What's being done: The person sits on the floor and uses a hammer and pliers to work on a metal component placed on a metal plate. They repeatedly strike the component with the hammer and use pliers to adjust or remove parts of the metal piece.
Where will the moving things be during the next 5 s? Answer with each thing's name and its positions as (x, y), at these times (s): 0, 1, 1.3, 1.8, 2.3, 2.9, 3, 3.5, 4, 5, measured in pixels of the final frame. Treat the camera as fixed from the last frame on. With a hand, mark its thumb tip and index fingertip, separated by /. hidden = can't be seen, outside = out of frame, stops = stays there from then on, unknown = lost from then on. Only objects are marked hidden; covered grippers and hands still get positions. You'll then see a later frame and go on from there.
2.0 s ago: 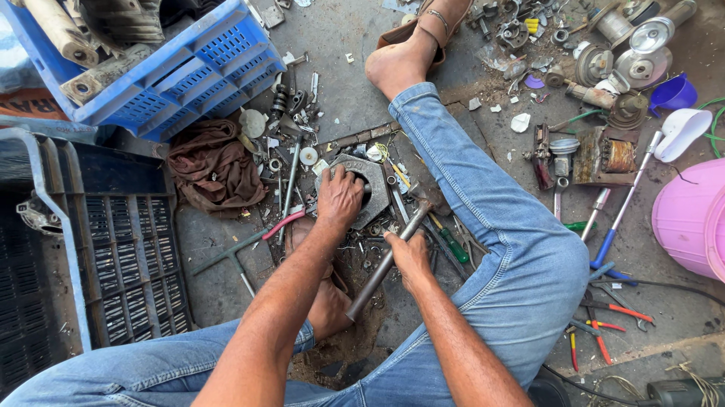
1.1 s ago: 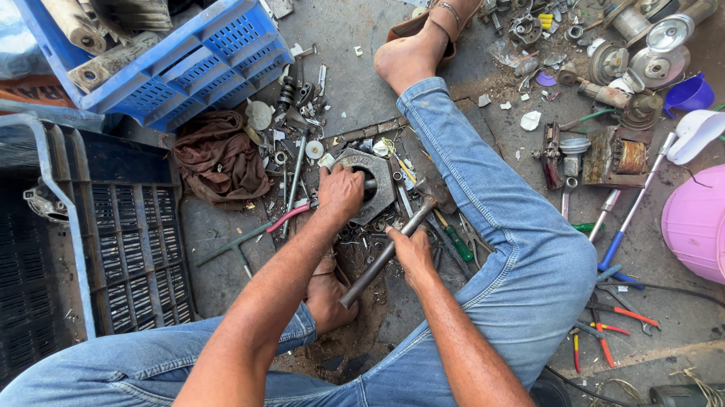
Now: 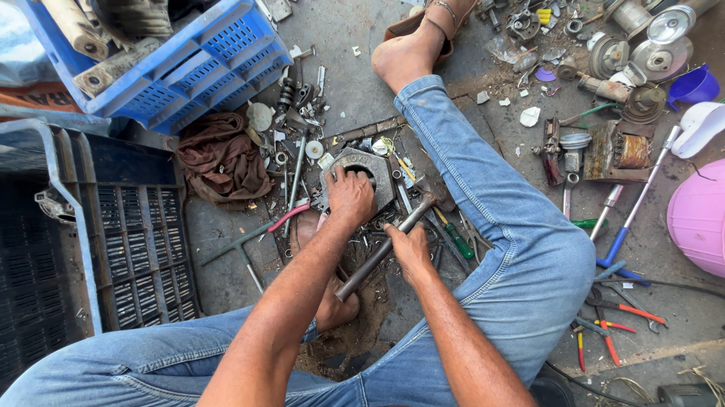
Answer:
metal-handled hammer: (389, 244) (386, 232) (388, 230) (383, 232) (376, 233) (331, 302) stops
small cylindrical metal component: hidden hidden hidden hidden (364, 184) (358, 258) (358, 260) (356, 279) (348, 311) (377, 313)
left hand: (364, 198)/(357, 182) (371, 187)/(359, 178) (371, 190)/(362, 180) (369, 184)/(359, 181) (363, 193)/(351, 192) (351, 274)/(346, 241) (352, 279)/(344, 244) (351, 233)/(396, 226) (325, 277)/(374, 272) (347, 402)/(378, 329)
right hand: (386, 226)/(401, 229) (387, 225)/(408, 222) (387, 225)/(408, 223) (385, 224)/(409, 221) (403, 202)/(420, 192) (368, 272)/(382, 236) (368, 272)/(382, 242) (312, 331)/(314, 314) (327, 346)/(332, 329) (429, 289)/(387, 279)

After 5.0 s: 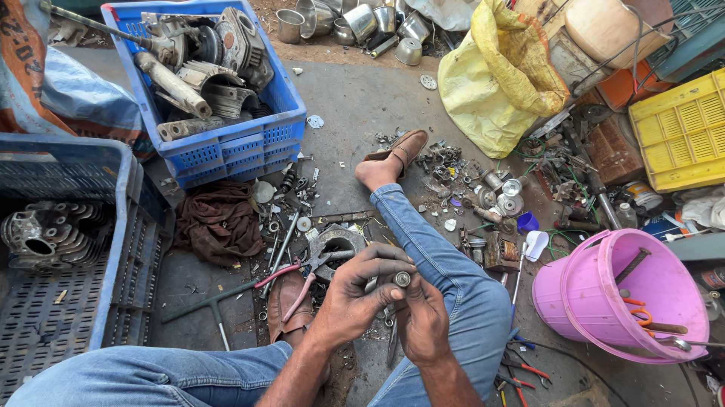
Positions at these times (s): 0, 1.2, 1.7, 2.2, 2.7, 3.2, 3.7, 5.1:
metal-handled hammer: (370, 281) (370, 281) hidden hidden hidden (352, 300) (359, 292) (359, 292)
pink-handled pliers: (302, 274) (302, 274) (302, 274) (302, 274) (302, 274) (302, 274) (299, 280) (317, 280)
small cylindrical metal component: (400, 279) (401, 276) (397, 274) (395, 272) (392, 274) (309, 230) (274, 218) (291, 244)
left hand: (406, 296)/(411, 271) (397, 284)/(405, 263) (392, 283)/(398, 258) (397, 286)/(393, 260) (398, 289)/(395, 265) (308, 238)/(322, 235) (279, 224)/(276, 224) (293, 257)/(294, 237)
right hand: (418, 277)/(392, 278) (409, 281)/(413, 273) (407, 270)/(412, 266) (412, 273)/(411, 262) (403, 277)/(400, 264) (389, 264)/(386, 265) (298, 278)/(302, 283) (315, 314)/(304, 284)

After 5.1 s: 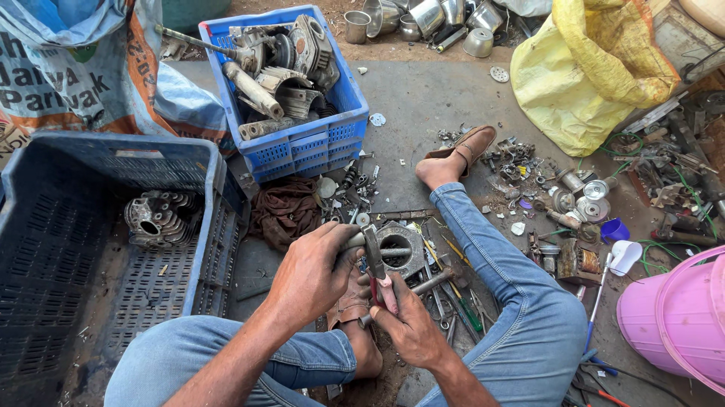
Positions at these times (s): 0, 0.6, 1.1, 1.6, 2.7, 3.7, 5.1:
pink-handled pliers: (381, 279) (388, 280) (383, 292) (393, 296) (440, 293) (418, 286) (426, 283)
small cylindrical metal component: (355, 241) (357, 242) (351, 247) (350, 253) (368, 258) (359, 250) (377, 251)
left hand: (356, 253)/(358, 234) (352, 258)/(350, 236) (349, 227)/(343, 248) (341, 233)/(338, 255) (371, 273)/(368, 251) (368, 258)/(356, 251) (379, 267)/(360, 248)
right hand: (374, 311)/(365, 280) (363, 308)/(375, 274) (355, 325)/(358, 317) (365, 326)/(361, 309) (398, 305)/(410, 266) (379, 299)/(382, 287) (384, 308)/(385, 304)

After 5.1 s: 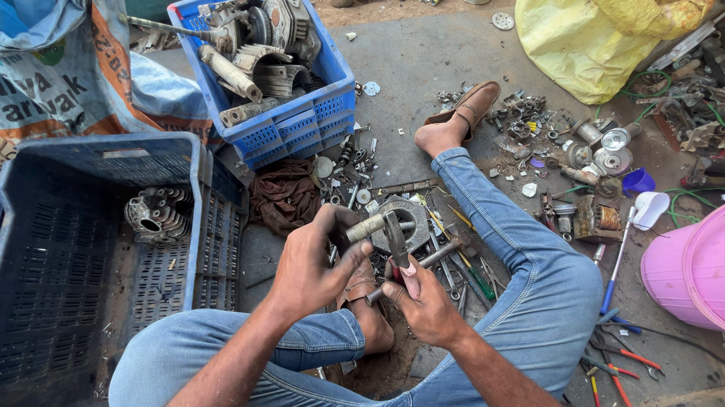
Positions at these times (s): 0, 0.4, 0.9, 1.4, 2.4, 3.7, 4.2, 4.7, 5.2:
pink-handled pliers: (402, 261) (403, 263) (394, 292) (388, 303) (389, 300) (396, 284) (396, 282) (393, 290) (407, 269)
small cylindrical metal component: (365, 228) (369, 227) (365, 238) (367, 244) (364, 243) (363, 229) (372, 241) (373, 246) (364, 251)
left hand: (367, 245)/(347, 227) (363, 233)/(351, 241) (372, 252)/(365, 226) (377, 258)/(373, 230) (377, 254)/(369, 228) (368, 243)/(357, 219) (378, 259)/(370, 230) (358, 233)/(354, 274) (383, 267)/(377, 249)
right hand: (383, 285)/(385, 281) (381, 288)/(381, 281) (379, 305)/(373, 300) (387, 318)/(375, 320) (382, 314)/(373, 313) (377, 305)/(376, 275) (378, 300)/(380, 267) (375, 305)/(377, 274) (395, 282)/(401, 271)

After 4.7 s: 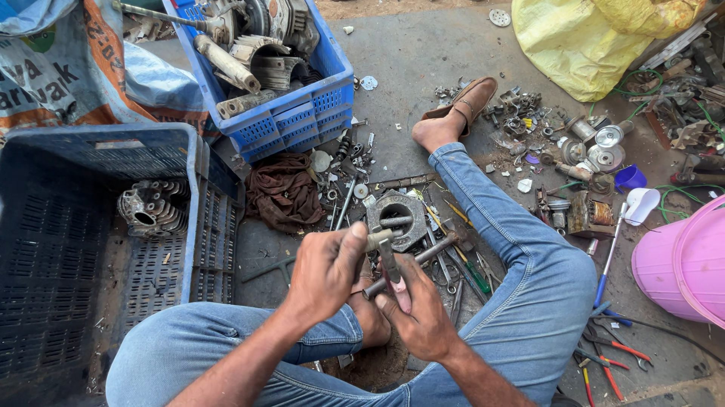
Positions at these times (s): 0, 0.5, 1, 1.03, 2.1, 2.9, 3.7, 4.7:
pink-handled pliers: (395, 283) (409, 262) (412, 267) (412, 268) (408, 277) (398, 278) (386, 276) (373, 273)
small cylindrical metal component: (376, 239) (367, 243) (370, 252) (372, 252) (374, 249) (376, 256) (375, 271) (361, 266)
left hand: (361, 226)/(356, 267) (386, 259)/(379, 242) (384, 262)/(381, 239) (384, 261)/(381, 239) (383, 261)/(375, 245) (375, 273)/(365, 259) (384, 269)/(357, 265) (379, 265)/(350, 265)
right hand: (377, 298)/(379, 267) (397, 275)/(403, 264) (397, 283)/(398, 274) (397, 284)/(397, 276) (399, 292)/(397, 263) (389, 298)/(389, 268) (381, 280)/(387, 284) (360, 278)/(361, 273)

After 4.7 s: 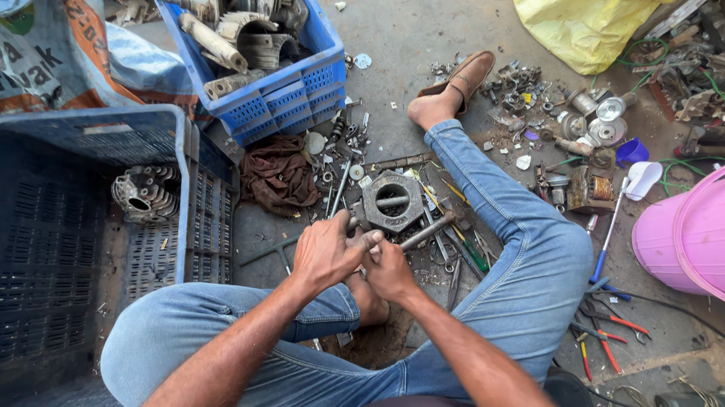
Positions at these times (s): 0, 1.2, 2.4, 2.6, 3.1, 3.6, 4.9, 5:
pink-handled pliers: (370, 245) (386, 259) (409, 243) (412, 245) (406, 245) (396, 257) (420, 319) (417, 319)
small cylindrical metal component: (357, 237) (367, 230) (383, 223) (388, 226) (384, 227) (379, 239) (392, 291) (389, 292)
left hand: (375, 235)/(346, 237) (358, 209)/(363, 230) (388, 227)/(375, 231) (392, 236)/(385, 225) (388, 242)/(383, 221) (398, 236)/(384, 225) (410, 307)/(392, 276) (407, 308)/(397, 269)
right hand: (358, 250)/(359, 246) (371, 287)/(371, 282) (402, 250)/(413, 244) (397, 260)/(404, 244) (392, 264)/(391, 244) (381, 279)/(398, 260) (399, 366)/(408, 356) (394, 358)/(407, 352)

